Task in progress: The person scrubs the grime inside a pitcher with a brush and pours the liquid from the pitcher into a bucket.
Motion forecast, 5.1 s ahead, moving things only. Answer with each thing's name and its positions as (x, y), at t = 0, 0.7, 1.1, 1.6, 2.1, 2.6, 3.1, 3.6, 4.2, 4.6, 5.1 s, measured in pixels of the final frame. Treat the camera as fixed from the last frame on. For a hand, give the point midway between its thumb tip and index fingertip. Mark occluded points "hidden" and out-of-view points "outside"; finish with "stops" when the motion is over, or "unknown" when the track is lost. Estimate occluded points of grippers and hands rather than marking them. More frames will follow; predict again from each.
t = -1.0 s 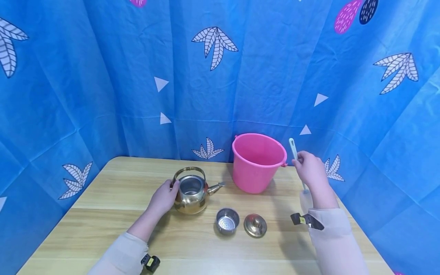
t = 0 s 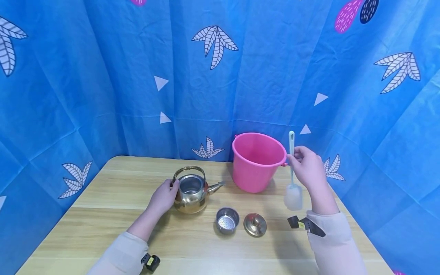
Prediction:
sponge brush with mint-green handle: (292, 170) (283, 167) (279, 166) (271, 165) (264, 164) (259, 164) (257, 162) (255, 162) (251, 161) (247, 160) (241, 157)
right hand: (287, 154) (279, 152) (274, 151) (267, 151) (261, 151) (256, 151) (255, 150) (254, 149) (251, 148) (246, 147) (242, 145)

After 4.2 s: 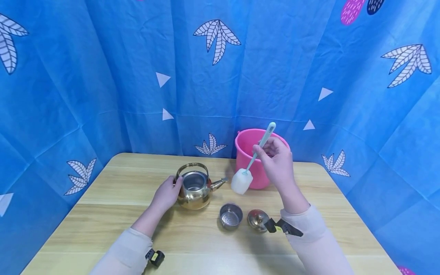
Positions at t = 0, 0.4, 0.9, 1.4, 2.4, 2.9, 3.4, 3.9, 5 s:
sponge brush with mint-green handle: (254, 158) (250, 157) (244, 154) (235, 153) (215, 162) (214, 163) (213, 164) (209, 166) (205, 169)
right hand: (253, 145) (249, 144) (245, 142) (237, 142) (215, 155) (214, 155) (211, 158) (207, 160) (201, 164)

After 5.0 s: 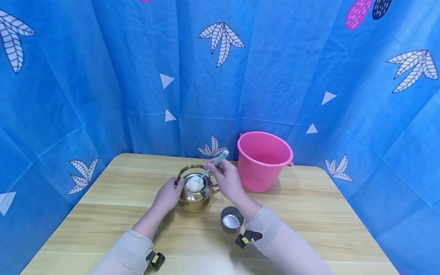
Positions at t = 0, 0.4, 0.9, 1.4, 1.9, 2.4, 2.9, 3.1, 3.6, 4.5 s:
sponge brush with mint-green handle: (208, 171) (206, 172) (205, 173) (203, 174) (203, 175) (201, 176) (200, 177) (200, 177) (198, 179) (192, 184)
right hand: (204, 165) (202, 166) (201, 167) (198, 169) (197, 171) (196, 172) (194, 174) (193, 175) (191, 177) (183, 181)

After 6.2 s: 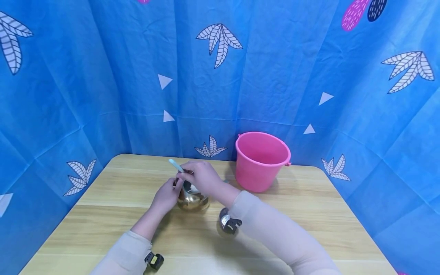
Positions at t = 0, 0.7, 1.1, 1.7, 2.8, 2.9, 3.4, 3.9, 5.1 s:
sponge brush with mint-green handle: (186, 176) (188, 169) (191, 168) (192, 166) (198, 165) (198, 165) (200, 166) (201, 166) (204, 169)
right hand: (173, 176) (176, 169) (178, 165) (181, 162) (190, 158) (190, 157) (193, 157) (195, 158) (201, 160)

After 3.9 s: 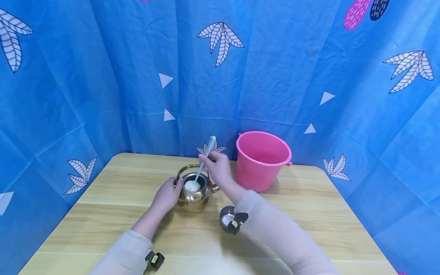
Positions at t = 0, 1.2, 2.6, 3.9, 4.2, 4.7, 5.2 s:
sponge brush with mint-green handle: (202, 165) (205, 168) (206, 172) (203, 175) (201, 176) (199, 177) (195, 181)
right hand: (196, 157) (202, 159) (204, 164) (199, 170) (198, 170) (193, 174) (188, 179)

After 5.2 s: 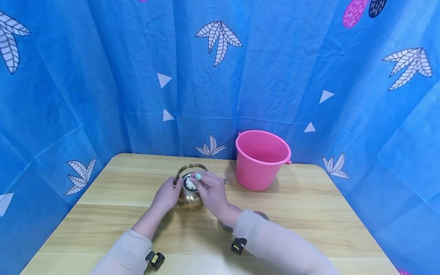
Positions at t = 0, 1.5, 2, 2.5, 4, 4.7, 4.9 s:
sponge brush with mint-green handle: (195, 181) (186, 186) (184, 186) (183, 184) (185, 170) (192, 164) (195, 163)
right hand: (187, 179) (173, 188) (170, 186) (169, 182) (170, 165) (180, 156) (184, 155)

